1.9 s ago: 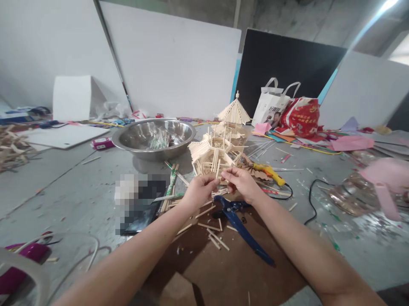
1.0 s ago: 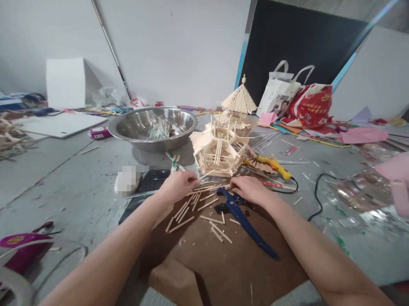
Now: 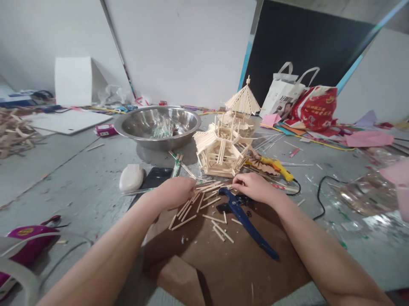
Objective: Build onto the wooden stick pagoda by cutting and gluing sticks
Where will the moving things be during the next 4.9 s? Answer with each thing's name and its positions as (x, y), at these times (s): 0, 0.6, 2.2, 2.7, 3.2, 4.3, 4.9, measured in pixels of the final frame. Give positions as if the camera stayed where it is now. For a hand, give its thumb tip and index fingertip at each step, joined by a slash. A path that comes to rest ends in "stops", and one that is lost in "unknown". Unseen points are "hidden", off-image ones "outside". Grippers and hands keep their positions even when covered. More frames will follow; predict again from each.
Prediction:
long wooden stick: hidden (226, 183) (221, 171) (221, 172) (221, 171) (220, 172) (229, 166)
left hand: (190, 192)/(190, 195) (233, 175)/(230, 179) (226, 169)/(224, 170) (227, 170)/(225, 170) (227, 169)/(225, 170) (224, 165)/(223, 171) (228, 175)/(224, 180)
right hand: (234, 186)/(235, 188) (229, 167)/(221, 171) (223, 165)/(219, 166) (224, 165)/(219, 167) unknown

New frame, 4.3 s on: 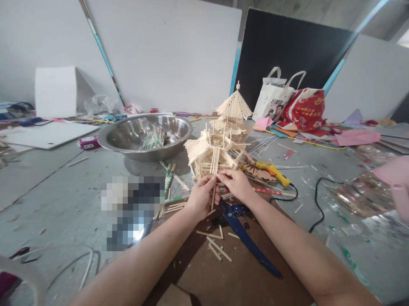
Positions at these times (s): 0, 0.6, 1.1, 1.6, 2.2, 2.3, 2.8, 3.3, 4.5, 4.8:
blue cutting pliers: (239, 229) (239, 229) (248, 217) (233, 206) (232, 217) (232, 217) (234, 216) (235, 220) (238, 226) (236, 221)
long wooden stick: (215, 183) (222, 177) (212, 199) (213, 202) (224, 210) (224, 211) (225, 207) (228, 216) stops
left hand: (218, 176)/(217, 181) (222, 188)/(218, 193) (210, 213)/(206, 217) (208, 221)/(207, 224) (215, 227)/(212, 235) (214, 226)/(211, 235) (214, 225)/(215, 225) (222, 236)/(220, 240) (222, 241)/(221, 245) (223, 239)/(223, 239)
right hand: (218, 175)/(214, 178) (249, 246)/(240, 199) (265, 229)/(253, 207) (238, 220)/(232, 194) (239, 231)/(228, 205) (238, 231)/(229, 205) (239, 229)/(232, 207) (241, 232)/(231, 207) (244, 235)/(233, 213) (241, 229)/(232, 206)

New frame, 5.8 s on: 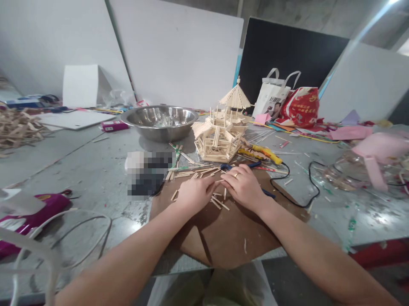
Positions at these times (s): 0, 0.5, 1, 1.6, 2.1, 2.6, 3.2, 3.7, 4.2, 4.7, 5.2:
long wooden stick: (217, 181) (217, 185) (214, 172) (214, 157) (204, 147) (208, 154) (209, 155) (209, 155) (210, 155) (208, 149) (216, 163)
short wooden stick piece: hidden hidden (225, 173) (224, 167) (225, 146) (219, 140) (218, 140) (217, 140) (218, 140) (221, 143) (221, 160)
left hand: (217, 184)/(209, 189) (217, 186)/(210, 191) (213, 179)/(206, 184) (221, 163)/(218, 169) (211, 148)/(211, 152) (211, 155)/(212, 158) (210, 157)/(213, 157) (211, 158)/(213, 159) (211, 159)/(214, 157) (210, 151)/(210, 157) (221, 156)/(221, 159)
right hand: (224, 184)/(224, 180) (224, 185)/(228, 189) (230, 178)/(229, 179) (230, 175)/(225, 172) (226, 151)/(223, 154) (219, 146)/(216, 149) (217, 147)/(214, 149) (217, 147)/(213, 149) (217, 147)/(214, 150) (220, 151)/(217, 155) (218, 172)/(220, 178)

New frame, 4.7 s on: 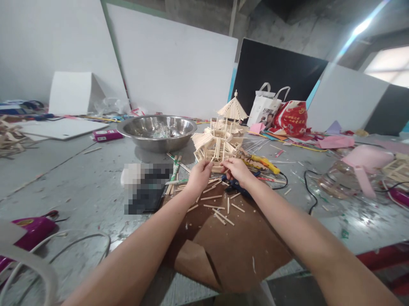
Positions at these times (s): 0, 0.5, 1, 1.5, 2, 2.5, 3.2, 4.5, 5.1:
long wooden stick: (211, 162) (221, 175) (224, 177) (221, 172) (223, 171) (226, 171) (226, 170) (224, 173) (225, 173)
short wooden stick piece: (224, 155) (225, 172) (226, 174) (223, 175) (228, 173) (229, 172) (229, 172) hidden hidden
left hand: (214, 163)/(214, 169) (225, 169)/(226, 172) (229, 169)/(227, 173) (226, 169)/(221, 173) (226, 170)/(221, 174) (221, 170)/(221, 167) (222, 171)/(219, 171) (229, 173)/(230, 175) (232, 173)/(231, 177)
right hand: (223, 163)/(220, 167) (223, 184)/(224, 191) (224, 187)/(224, 193) (224, 184)/(223, 187) (234, 174)/(232, 175) (236, 173)/(233, 175) (238, 172)/(235, 171) (224, 193)/(226, 170) (227, 193)/(227, 170)

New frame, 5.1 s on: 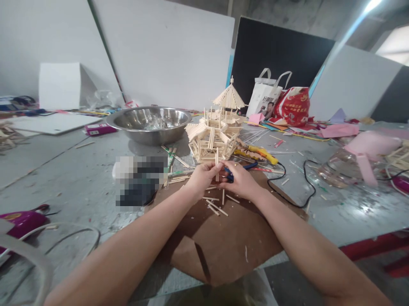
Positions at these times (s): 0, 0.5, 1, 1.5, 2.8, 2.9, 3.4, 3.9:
blue cutting pliers: (233, 176) (240, 177) (239, 161) (229, 168) stops
long wooden stick: (217, 165) (215, 159) (211, 156) (217, 160) stops
left hand: (224, 165)/(224, 168) (217, 166)/(216, 171) (207, 164)/(207, 166) (212, 167)/(212, 165) stops
right hand: (220, 185)/(220, 162) (240, 189)/(237, 169) (243, 173)/(241, 165) (233, 178)/(230, 163) (232, 175)/(233, 169) stops

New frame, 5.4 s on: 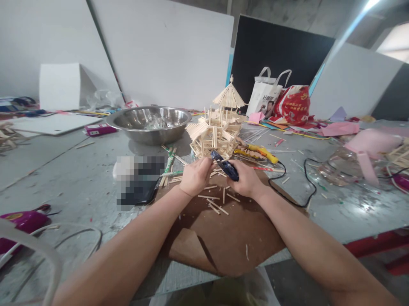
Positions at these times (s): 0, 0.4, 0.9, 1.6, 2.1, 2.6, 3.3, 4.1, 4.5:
blue cutting pliers: (229, 168) (229, 168) (230, 165) (230, 166) (230, 166) (230, 166) (235, 174) (232, 178) (230, 180)
long wooden stick: (217, 162) (217, 162) (220, 159) (219, 160) (218, 161) (219, 161) (212, 167) (212, 172) (212, 172)
left hand: (213, 166)/(211, 168) (214, 166)/(211, 169) (219, 163)/(215, 172) (220, 162)/(211, 173) (219, 162)/(205, 176) (218, 162)/(205, 175) (216, 170)/(210, 180) (214, 178)/(207, 182) (212, 177)/(206, 181)
right hand: (229, 179)/(225, 165) (230, 178)/(224, 165) (232, 174)/(230, 159) (232, 174)/(231, 165) (232, 175)/(231, 167) (231, 175)/(231, 169) (224, 170)/(231, 180) unknown

